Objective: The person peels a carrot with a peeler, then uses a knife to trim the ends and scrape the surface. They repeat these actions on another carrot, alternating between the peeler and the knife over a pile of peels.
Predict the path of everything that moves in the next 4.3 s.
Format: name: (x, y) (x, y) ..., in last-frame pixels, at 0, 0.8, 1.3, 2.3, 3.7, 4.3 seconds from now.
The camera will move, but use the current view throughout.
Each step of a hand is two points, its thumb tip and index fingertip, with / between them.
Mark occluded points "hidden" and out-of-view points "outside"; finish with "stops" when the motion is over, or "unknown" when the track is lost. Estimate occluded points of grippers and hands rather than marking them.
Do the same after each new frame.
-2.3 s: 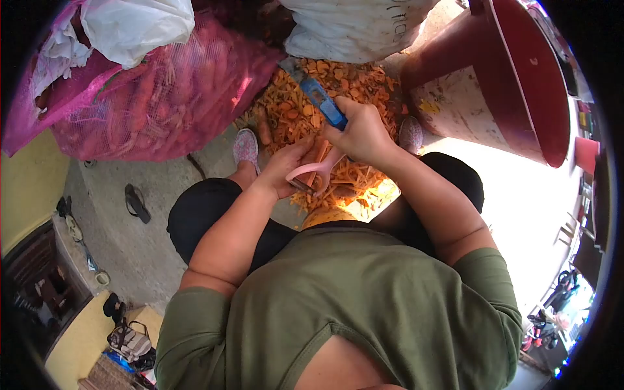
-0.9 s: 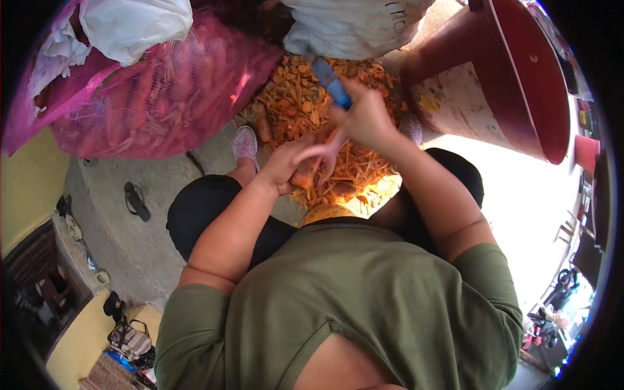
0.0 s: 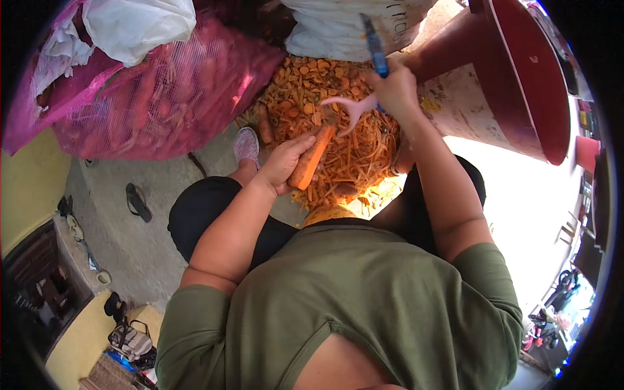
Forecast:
pink Y-shaped peeler: (355, 108) (336, 150) (346, 124) (361, 95) (349, 122) (341, 130)
blue utility knife: (377, 55) (340, 88) (359, 66) (392, 48) (363, 66) (356, 68)
right hand: (370, 74)/(378, 73) (339, 108)/(345, 100) (354, 90)/(360, 85) (377, 67)/(384, 67) (357, 87)/(365, 88) (349, 93)/(357, 91)

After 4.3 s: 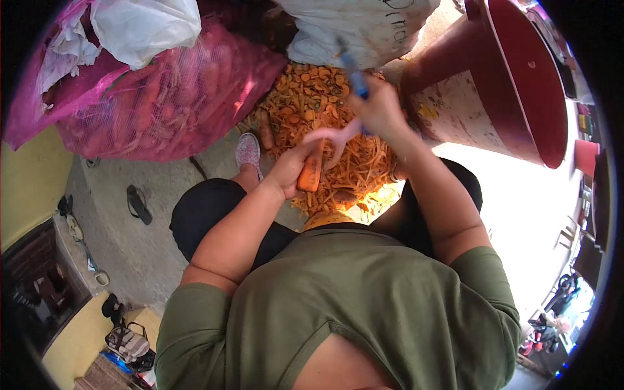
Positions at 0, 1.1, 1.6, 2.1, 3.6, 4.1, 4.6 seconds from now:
large carrot: (313, 166) (320, 159) (321, 153) (319, 166) (309, 133) (302, 117) (316, 123)
pink Y-shaped peeler: (340, 136) (354, 121) (373, 102) (349, 139) hidden (362, 179) (347, 160)
blue utility knife: (355, 76) (373, 64) (397, 54) (354, 76) (334, 127) (334, 144) (338, 130)
left hand: (311, 139)/(326, 142) (318, 139)/(332, 142) (317, 135)/(330, 136) (323, 143)/(335, 140) (316, 142)/(309, 124) (301, 112)/(294, 104) (319, 140)/(310, 123)
right hand: (348, 100)/(356, 98) (366, 87)/(372, 85) (387, 75)/(393, 75) (355, 98)/(360, 91) (349, 144)/(356, 135) (348, 157)/(356, 154) (344, 147)/(351, 134)

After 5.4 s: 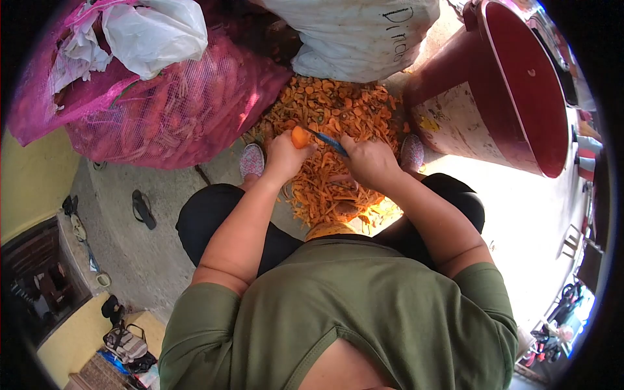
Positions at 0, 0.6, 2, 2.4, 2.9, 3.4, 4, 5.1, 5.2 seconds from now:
large carrot: (300, 138) (300, 138) (324, 138) (573, 105) hidden hidden hidden hidden hidden
small tapered carrot: hidden hidden hidden hidden hidden hidden (266, 115) (322, 157) (320, 150)
pink Y-shaped peeler: (349, 176) (349, 177) hidden hidden hidden hidden (364, 150) (359, 140) (363, 130)
blue utility knife: (331, 143) (328, 144) (349, 144) (361, 137) (353, 138) (349, 138) (360, 110) (368, 79) (380, 71)
left hand: (316, 145)/(301, 140) (312, 146)/(300, 141) (338, 116)/(335, 114) (473, 93)/(471, 69) (141, 85)/(137, 80) (152, 85)/(151, 64) (236, 102)/(254, 123) (317, 137)/(330, 143) (313, 135)/(327, 142)
right hand: (341, 176)/(353, 150) (337, 176)/(351, 152) (365, 162)/(365, 155) (377, 154)/(378, 151) (372, 153)/(373, 149) (368, 156)/(369, 145) (367, 132)/(377, 123) (366, 101)/(372, 99) (373, 98)/(378, 96)

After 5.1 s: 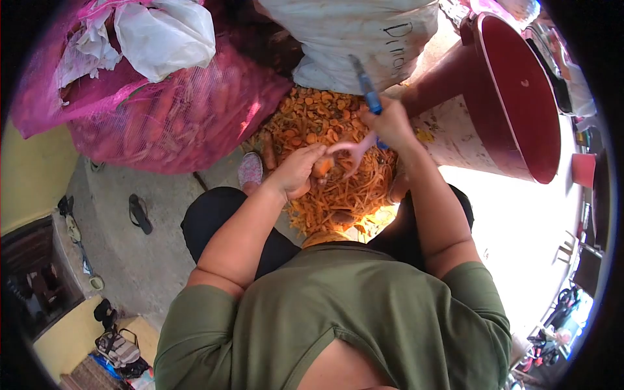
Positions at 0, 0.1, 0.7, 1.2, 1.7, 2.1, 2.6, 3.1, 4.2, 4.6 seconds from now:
small tapered carrot: (323, 166) (322, 159) (317, 172) (320, 162) (310, 177) (305, 226) hidden hidden (339, 191) (335, 182)
pink Y-shaped peeler: (358, 150) (363, 140) (347, 156) (365, 124) (347, 136) (353, 142) (363, 167) (376, 158) (372, 163) (357, 171)
blue utility knife: (369, 92) (380, 85) (356, 100) (395, 80) (371, 88) (371, 96) (366, 124) (386, 118) (383, 112) (366, 117)
left hand: (319, 146)/(331, 153) (315, 145)/(328, 151) (316, 152)/(326, 153) (313, 152)/(327, 150) (316, 152)/(327, 154) (306, 151)/(308, 155) (292, 205)/(292, 202) (290, 220)/(299, 214) (340, 179)/(347, 184) (336, 164)/(347, 172)
right hand: (366, 113)/(371, 111) (373, 110)/(377, 108) (353, 120)/(362, 121) (378, 100)/(384, 104) (362, 109)/(369, 111) (364, 116)/(375, 116) (369, 145)/(377, 139) (383, 139)/(392, 136) (379, 134)/(388, 135) (367, 138)/(373, 136)

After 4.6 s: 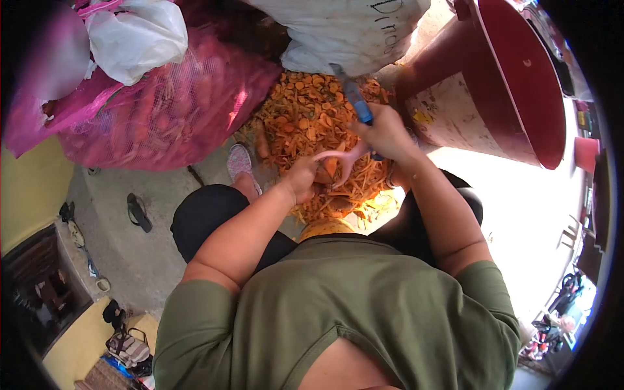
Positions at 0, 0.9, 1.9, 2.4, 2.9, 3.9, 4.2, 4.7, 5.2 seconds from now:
small tapered carrot: (327, 170) (319, 168) (316, 182) (314, 173) (315, 175) (315, 183) (316, 176) stops
pink Y-shaped peeler: (349, 158) (356, 124) (334, 166) (353, 127) (354, 126) (331, 168) (354, 128) (353, 127) (347, 133)
blue utility knife: (356, 99) (373, 73) (333, 106) (372, 78) (374, 75) (330, 104) (372, 76) (371, 74) (362, 79)
left hand: (325, 151)/(338, 159) (313, 158)/(325, 160) (314, 158)/(324, 166) (312, 155)/(322, 162) (312, 159)/(322, 163) (313, 158)/(325, 155) (312, 159)/(323, 154) (310, 155)/(324, 156) (312, 160)/(324, 159)
right hand: (358, 122)/(365, 120) (366, 95)/(376, 95) (333, 130)/(344, 128) (366, 97)/(374, 98) (365, 96)/(374, 100) (330, 131)/(341, 129) (361, 101)/(369, 103) (360, 97)/(370, 98) (356, 98)/(365, 100)

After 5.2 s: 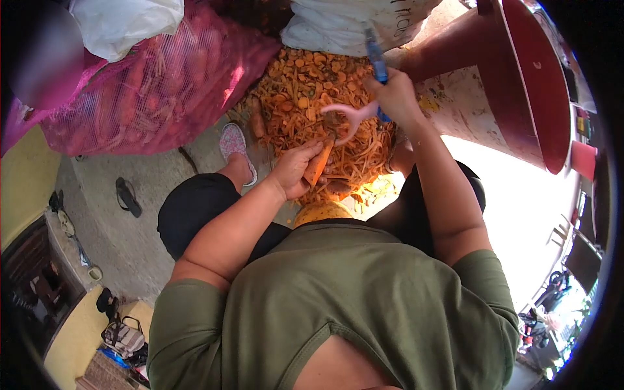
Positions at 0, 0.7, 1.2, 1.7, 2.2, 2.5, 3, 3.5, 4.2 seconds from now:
small tapered carrot: (319, 162) (320, 157) (322, 161) (317, 170) (319, 159) (319, 164) (318, 159) (317, 167) (306, 137)
pink Y-shaped peeler: (356, 116) (352, 127) (364, 110) (337, 154) (356, 118) (346, 138) (354, 117) (346, 143) (351, 154)
blue utility knife: (376, 60) (363, 70) (385, 58) (338, 89) (374, 63) (354, 78) (375, 61) (348, 82) (335, 109)
left hand: (318, 144)/(330, 142) (317, 138)/(333, 139) (323, 144)/(335, 146) (315, 143)/(328, 144) (321, 143)/(331, 142) (324, 142)/(335, 135) (318, 141)/(328, 137) (320, 141)/(331, 140) (312, 130)/(316, 130)
right hand: (369, 79)/(377, 83) (358, 91)/(366, 92) (369, 83)/(379, 86) (339, 112)/(347, 107) (366, 85)/(373, 83) (352, 99)/(359, 97) (366, 85)/(372, 87) (349, 104)/(358, 100) (343, 127)/(358, 119)

